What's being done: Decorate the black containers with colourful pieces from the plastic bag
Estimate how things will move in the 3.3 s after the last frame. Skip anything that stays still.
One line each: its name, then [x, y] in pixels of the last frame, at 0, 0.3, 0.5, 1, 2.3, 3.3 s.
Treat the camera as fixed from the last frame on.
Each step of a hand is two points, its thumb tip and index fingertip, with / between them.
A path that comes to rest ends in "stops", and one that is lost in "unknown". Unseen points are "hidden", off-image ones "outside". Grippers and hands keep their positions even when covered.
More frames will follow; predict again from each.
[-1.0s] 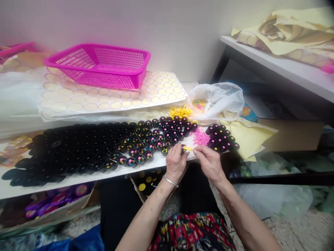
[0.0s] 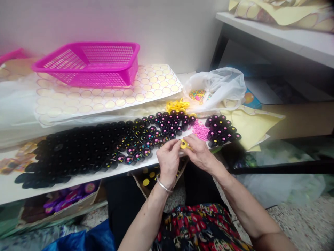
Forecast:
yellow plastic ring piece with tab: [184, 144] [181, 143] [182, 143] [182, 143] [183, 155] [184, 180]
left hand: [180, 142]/[178, 140] [176, 144]/[179, 145] [179, 142]/[181, 148] [180, 140]/[181, 143] [190, 159]/[185, 151] [189, 186]/[188, 181]
right hand: [185, 148]/[181, 146] [183, 146]/[182, 146] [184, 145]/[182, 146] [182, 138]/[180, 141] [194, 152]/[187, 146] [179, 190]/[174, 176]

